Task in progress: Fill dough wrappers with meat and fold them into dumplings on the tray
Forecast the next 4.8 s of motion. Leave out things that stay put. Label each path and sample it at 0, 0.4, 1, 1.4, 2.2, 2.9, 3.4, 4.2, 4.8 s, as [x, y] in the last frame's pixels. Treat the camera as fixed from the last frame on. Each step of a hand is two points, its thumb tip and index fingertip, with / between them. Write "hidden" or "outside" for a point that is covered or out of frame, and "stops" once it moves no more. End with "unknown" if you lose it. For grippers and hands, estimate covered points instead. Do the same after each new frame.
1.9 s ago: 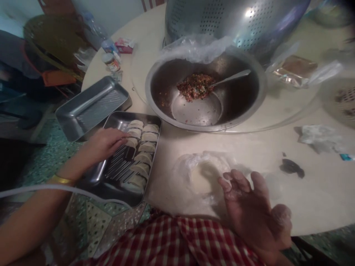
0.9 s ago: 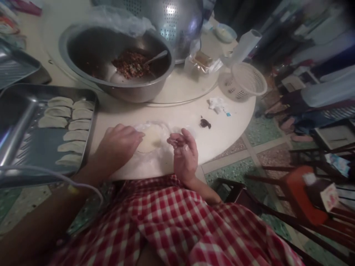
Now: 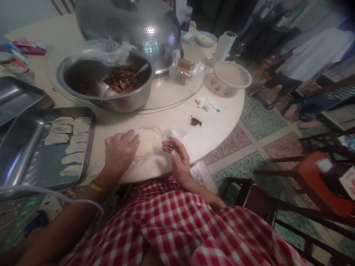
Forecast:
round dough wrapper: [144, 143] [144, 143] [139, 145] [127, 146] [122, 117] [113, 122] stops
metal spoon: [139, 72] [139, 72] [139, 72] [139, 72] [138, 70] [138, 80] [112, 68] [117, 70] [120, 70]
left hand: [138, 141]/[141, 140] [139, 139]/[140, 139] [135, 145]/[137, 145] [90, 118]/[128, 121] [93, 104]/[121, 96] [88, 116]/[107, 99] [87, 116]/[107, 99] [90, 118]/[108, 100] [90, 118]/[108, 99]
right hand: [170, 152]/[170, 140] [162, 151]/[162, 139] [139, 144]/[131, 135] [104, 139]/[91, 127] [148, 68]/[146, 62] [146, 73]/[148, 74] [103, 58]/[114, 71] [111, 64]/[119, 78] [119, 62]/[124, 75]

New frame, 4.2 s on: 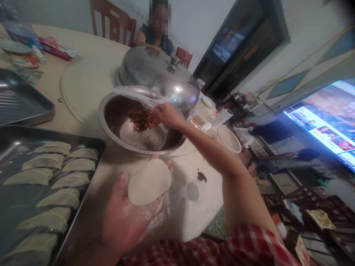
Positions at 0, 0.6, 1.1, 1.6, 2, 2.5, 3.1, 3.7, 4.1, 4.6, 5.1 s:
round dough wrapper: [149, 182] [149, 182] [150, 183] [150, 182] [150, 183] [145, 177] [147, 176] [150, 171] stops
metal spoon: [153, 113] [156, 114] [143, 116] [140, 120] [142, 120] [146, 111] [183, 172] [183, 194] [187, 197] [195, 184] [189, 179]
left hand: [124, 170]/[157, 158] [124, 170]/[158, 158] [124, 170]/[158, 158] [123, 170]/[159, 157] [123, 169]/[160, 158] [119, 166]/[150, 153] [123, 163]/[152, 155] [130, 164]/[155, 157] [133, 163]/[156, 156] stops
right hand: [153, 110]/[153, 121] [160, 111]/[159, 120] [148, 108]/[144, 114] [143, 114]/[137, 117] [147, 115]/[146, 117] [163, 108]/[159, 108] [212, 172]/[197, 171] [201, 222]/[188, 212] [207, 222]/[194, 215] [227, 197]/[209, 190] [212, 190]/[197, 184]

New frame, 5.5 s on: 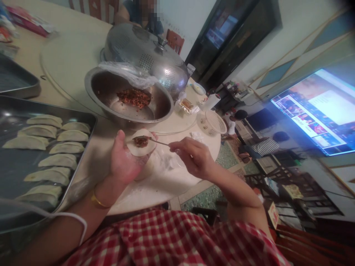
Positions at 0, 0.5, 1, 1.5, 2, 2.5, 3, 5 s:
round dough wrapper: [141, 143] [140, 142] [140, 142] [142, 146] [143, 145] [155, 160] [160, 169] [160, 164]
metal spoon: [159, 143] [163, 138] [162, 132] [149, 95] [156, 89] stops
left hand: [123, 132]/[146, 128] [121, 131]/[144, 127] [121, 131]/[143, 127] [125, 136]/[146, 132] [125, 133]/[148, 131] [142, 145]/[159, 146] [149, 153]/[164, 152] [145, 149]/[166, 147]
right hand: [177, 151]/[167, 149] [180, 144]/[171, 143] [183, 136]/[173, 136] [156, 86]/[154, 93] [173, 77]/[170, 82] [182, 161]/[181, 156] [188, 165]/[182, 155] [160, 211]/[159, 179]

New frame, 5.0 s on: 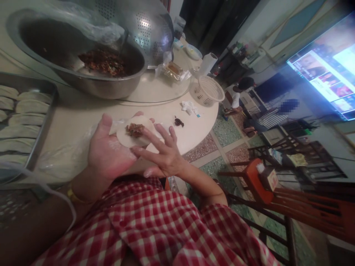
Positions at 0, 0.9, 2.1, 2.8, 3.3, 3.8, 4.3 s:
round dough wrapper: [135, 132] [140, 132] [143, 137] [153, 155] [153, 149] [154, 151] [146, 147]
left hand: [109, 114]/[140, 114] [115, 116]/[144, 115] [120, 117]/[148, 121] [133, 124]/[161, 128] [133, 126]/[166, 134] [135, 127]/[163, 132] [122, 120]/[152, 122]
right hand: [138, 175]/[132, 146] [138, 166]/[137, 137] [164, 131]/[164, 130] [147, 152]/[139, 146] [161, 128]/[161, 128] [157, 145]/[146, 140] [158, 151]/[147, 133]

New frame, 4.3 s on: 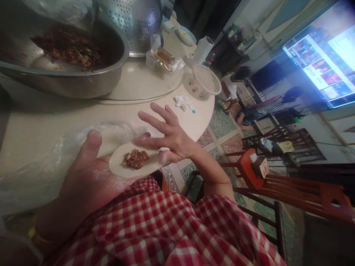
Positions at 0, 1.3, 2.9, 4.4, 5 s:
round dough wrapper: [135, 160] [127, 151] [133, 160] [136, 168] [138, 160]
left hand: [98, 131]/[140, 127] [95, 126]/[131, 123] [135, 145]/[150, 141] unknown
right hand: [150, 162]/[136, 140] [147, 155]/[141, 138] [144, 174]/[137, 176] [139, 172]/[138, 170] [136, 162]/[138, 148]

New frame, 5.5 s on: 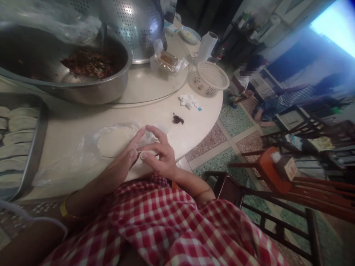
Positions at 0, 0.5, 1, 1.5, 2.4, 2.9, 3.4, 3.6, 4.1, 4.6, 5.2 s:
round dough wrapper: [142, 153] [139, 150] [136, 153] [133, 158] [135, 157] [134, 152] [131, 155] [130, 156] [129, 156] [131, 154] [126, 155]
left hand: [143, 148]/[144, 130] [135, 149]/[134, 147] [130, 149]/[130, 151] [127, 148]/[129, 154] [123, 151]/[125, 159] [125, 153]/[128, 154] [126, 153]/[128, 155] [125, 151]/[126, 146] [126, 152]/[126, 156] [122, 154]/[124, 152] [121, 153]/[122, 157]
right hand: [136, 155]/[138, 152] [142, 149]/[137, 145] [141, 151]/[136, 150] [139, 153]/[134, 155] [141, 151]/[138, 151] [139, 148]/[136, 147] [134, 152]/[128, 153] [133, 153]/[126, 154] [129, 156]/[128, 155] [136, 148]/[136, 148] [129, 151]/[128, 153]

